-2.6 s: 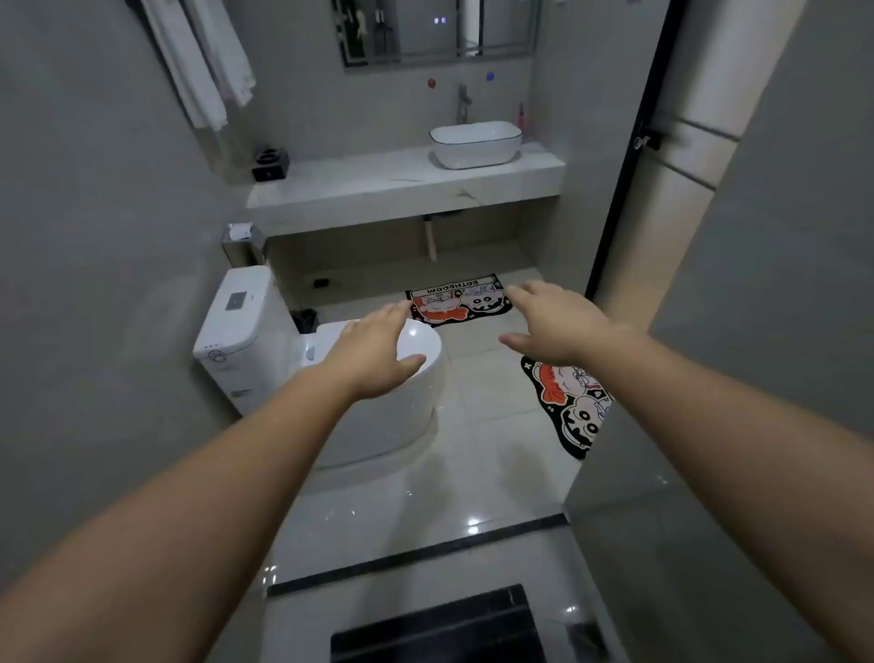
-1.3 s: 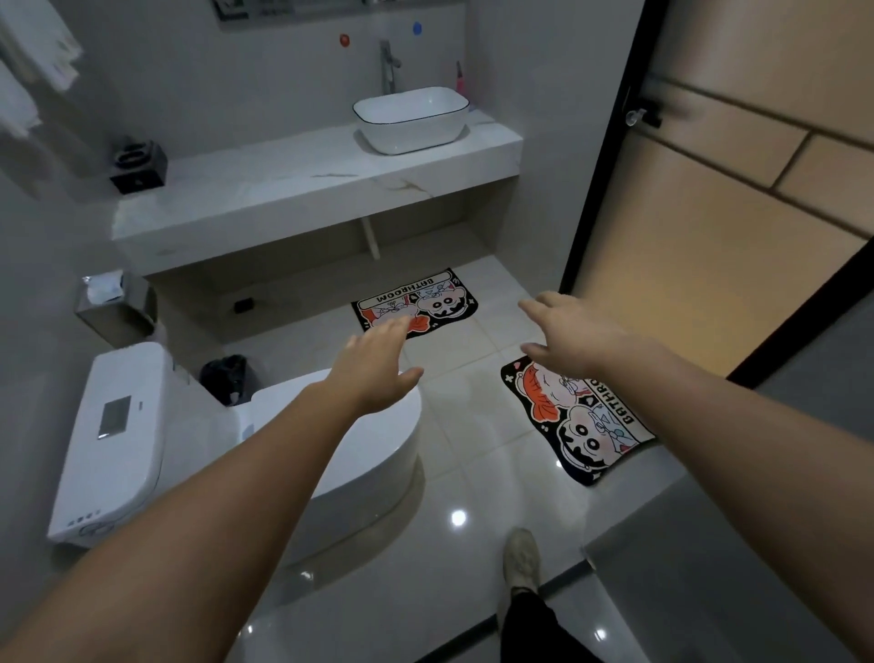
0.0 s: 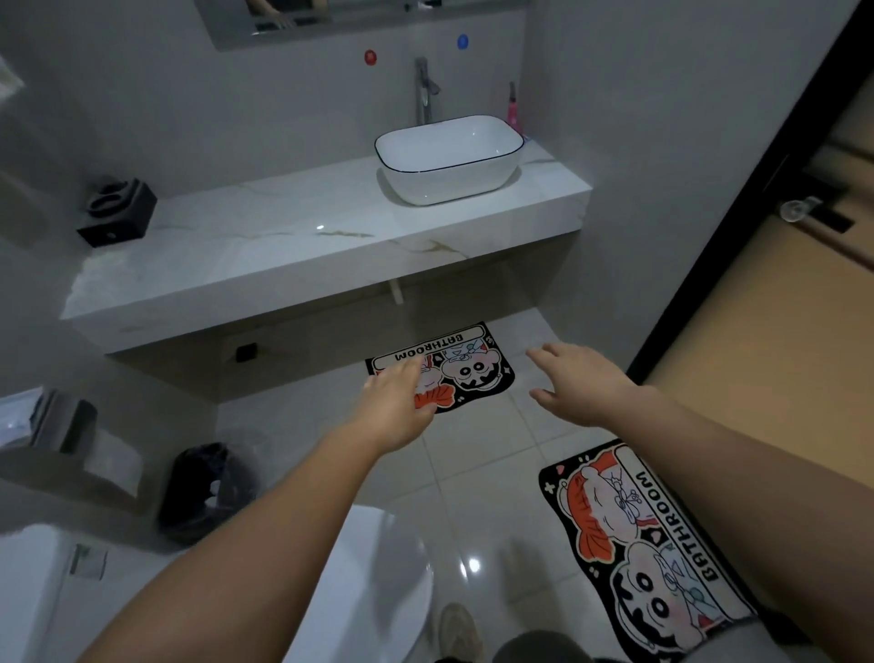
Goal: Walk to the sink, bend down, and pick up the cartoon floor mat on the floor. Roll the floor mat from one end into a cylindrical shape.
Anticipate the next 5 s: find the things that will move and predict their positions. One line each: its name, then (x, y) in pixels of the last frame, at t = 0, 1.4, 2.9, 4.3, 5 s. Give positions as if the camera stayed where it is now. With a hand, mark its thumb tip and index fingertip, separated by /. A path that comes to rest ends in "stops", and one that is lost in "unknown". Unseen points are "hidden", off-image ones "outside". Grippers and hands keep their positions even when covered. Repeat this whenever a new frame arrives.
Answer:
cartoon bathroom floor mat: (441, 370) (441, 370) (441, 370) (440, 389) (450, 378)
left hand: (438, 398)/(420, 347) (434, 275)/(421, 255) (409, 348)/(408, 335) (452, 354)/(455, 336) (458, 338)/(458, 320)
right hand: (529, 384)/(527, 347) (484, 259)/(479, 246) (439, 334)/(434, 325) (486, 356)/(491, 356) (475, 336)/(468, 326)

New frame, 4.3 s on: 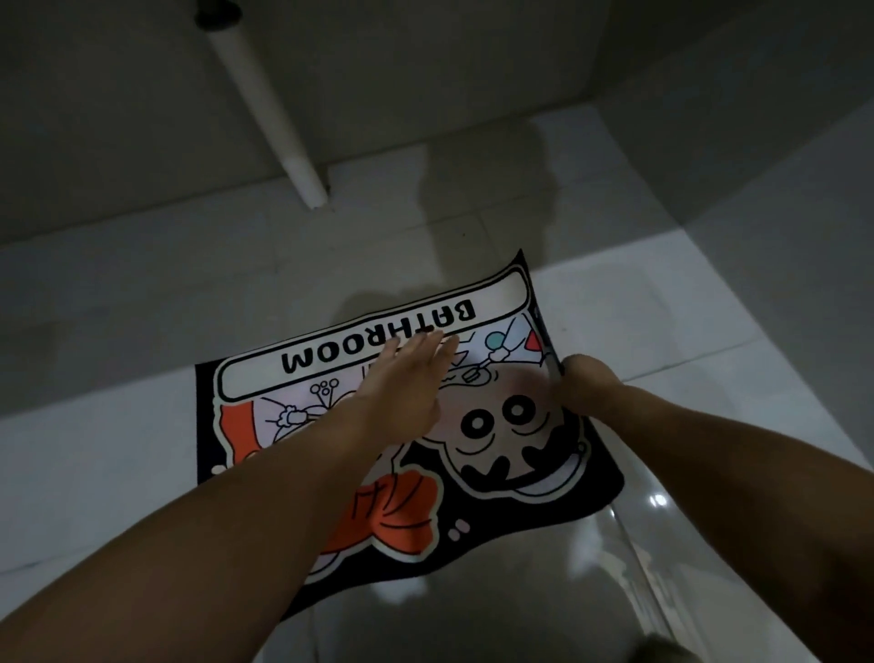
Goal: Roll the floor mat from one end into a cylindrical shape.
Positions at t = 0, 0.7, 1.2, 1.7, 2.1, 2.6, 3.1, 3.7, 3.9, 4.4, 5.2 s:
cartoon bathroom floor mat: (410, 444) (421, 456) (436, 412) (408, 420) (406, 440) (408, 427) (411, 420) (406, 427) (401, 427) (405, 420) (412, 421)
left hand: (440, 392)/(452, 327) (462, 348)/(467, 273) (372, 268)/(406, 266) (331, 308)/(357, 305) (381, 337)/(354, 341) (369, 322)/(361, 306) (364, 280)/(367, 268) (372, 307)/(367, 276) (389, 301)/(380, 288) (385, 304)/(375, 271) (383, 344)/(374, 294)
right hand: (549, 388)/(562, 385) (534, 348)/(507, 304) (476, 236)/(471, 204) (471, 292)/(390, 245) (447, 352)/(411, 278) (451, 312)/(454, 294) (429, 288)/(406, 226) (449, 287)/(444, 272) (409, 311)/(430, 282) (443, 293)/(435, 276) (434, 306)/(429, 292)

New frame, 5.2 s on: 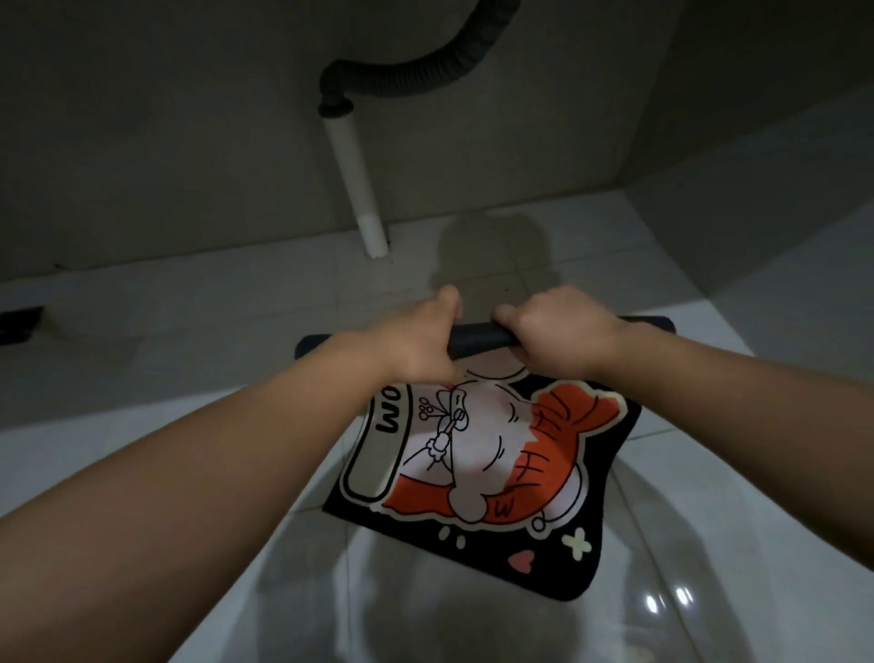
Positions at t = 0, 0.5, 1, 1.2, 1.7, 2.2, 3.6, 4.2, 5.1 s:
cartoon bathroom floor mat: (478, 435) (479, 419) (498, 408) (472, 408) (490, 391) (496, 381) (493, 371) (473, 367) (481, 376)
left hand: (458, 364)/(456, 321) (474, 341)/(465, 315) (457, 356)/(463, 346) (478, 339)/(470, 312) (458, 349)/(459, 333) (459, 367)/(458, 323) (462, 364)/(460, 324) (446, 350)/(446, 325) (459, 395)/(455, 365)
right hand: (507, 334)/(501, 324) (502, 371)/(501, 343) (504, 363)/(505, 331) (508, 367)/(501, 344) (500, 353)/(498, 318) (509, 334)/(501, 316) (510, 343)/(499, 327) (492, 372)/(489, 345) (496, 364)/(487, 339)

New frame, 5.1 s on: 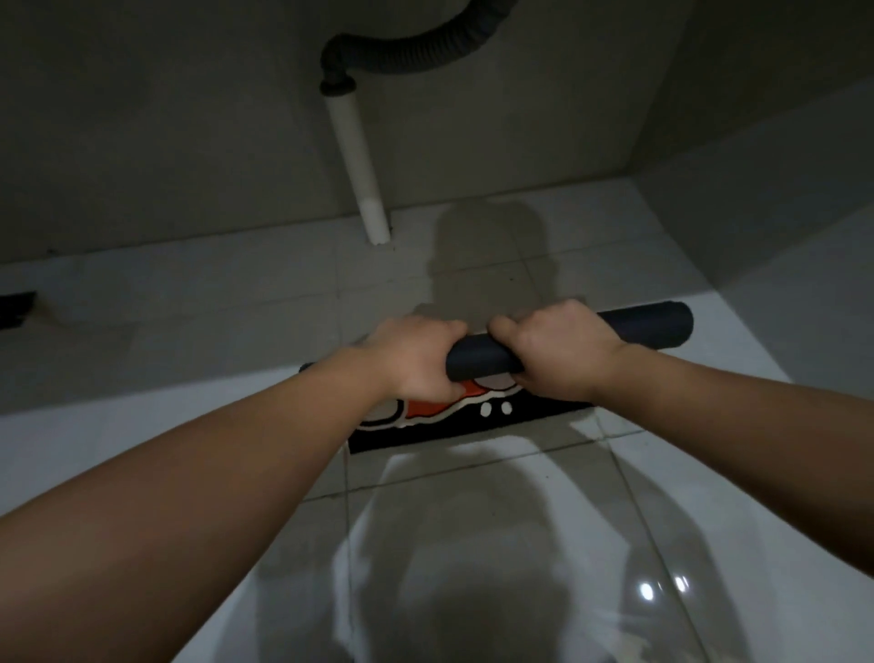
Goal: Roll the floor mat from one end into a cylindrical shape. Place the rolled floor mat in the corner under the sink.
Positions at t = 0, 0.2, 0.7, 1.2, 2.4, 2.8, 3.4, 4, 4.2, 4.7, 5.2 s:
cartoon bathroom floor mat: (489, 366) (490, 365) (494, 366) (484, 366) (666, 350) (773, 297) (745, 274) (746, 270) (744, 264) (768, 261) (766, 266)
left hand: (466, 386)/(461, 355) (466, 382)/(462, 359) (471, 394)/(467, 353) (455, 366)/(465, 336) (558, 325)/(542, 303) (728, 290)/(714, 299) (705, 285)/(682, 289) (730, 314)/(697, 291) (736, 308)/(704, 289) (733, 314)/(719, 296) (853, 424)/outside
right hand: (505, 355)/(495, 328) (516, 363)/(505, 337) (514, 369)/(498, 338) (513, 399)/(501, 363) (644, 390)/(662, 368) (722, 337)/(721, 321) (757, 353)/(760, 329) (749, 336)/(740, 323) (758, 340)/(745, 329) (777, 353)/(767, 326) outside

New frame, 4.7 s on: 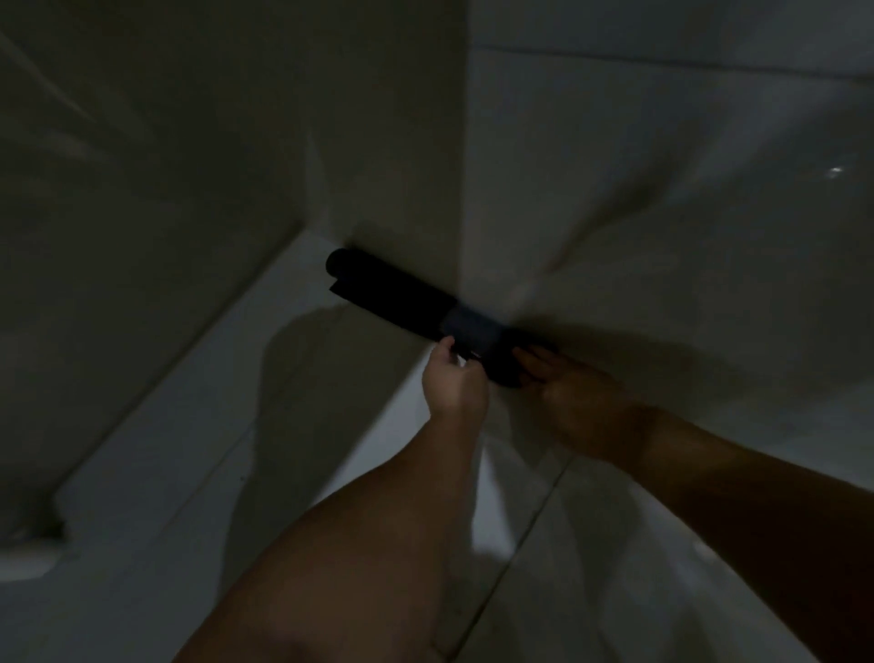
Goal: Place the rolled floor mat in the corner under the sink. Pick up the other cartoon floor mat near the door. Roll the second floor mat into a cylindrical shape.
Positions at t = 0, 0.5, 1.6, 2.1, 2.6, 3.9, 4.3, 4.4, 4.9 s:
left hand: (471, 361)/(449, 339) (658, 456)/(679, 422) unknown
right hand: (539, 384)/(511, 349) (799, 515)/(752, 467) unknown

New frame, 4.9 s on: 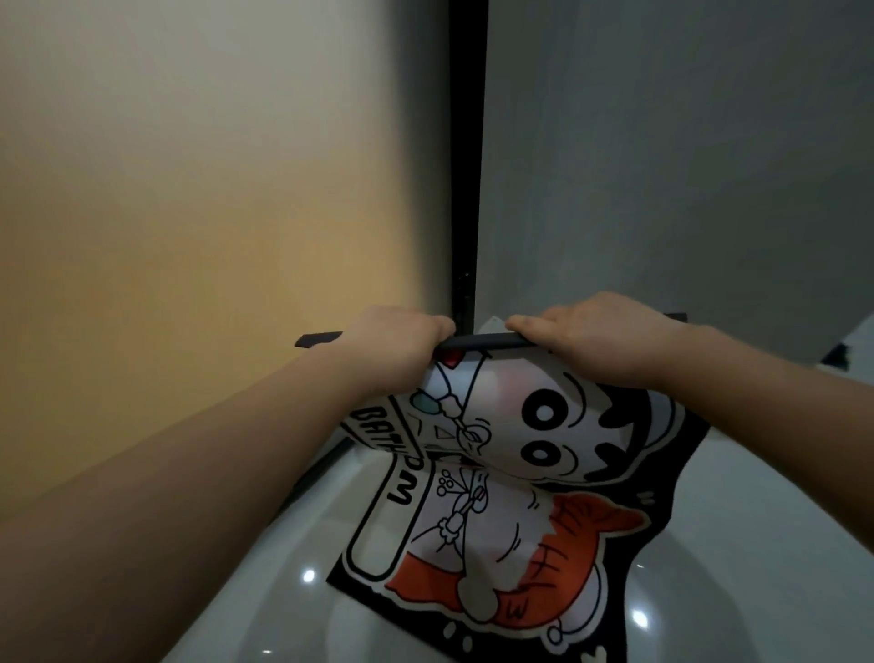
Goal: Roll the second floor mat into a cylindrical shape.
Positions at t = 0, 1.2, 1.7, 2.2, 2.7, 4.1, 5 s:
left hand: (422, 346)/(444, 348) (461, 378)/(467, 363) (450, 352)/(465, 347) (429, 353)/(446, 349) (456, 362)/(448, 353) (463, 364)/(452, 353) (481, 379)/(469, 360)
right hand: (545, 335)/(493, 304) (554, 355)/(535, 345) (576, 344)/(516, 316) (541, 357)/(513, 316) (546, 352)/(528, 320) (530, 367)/(523, 357) (503, 381)/(499, 350)

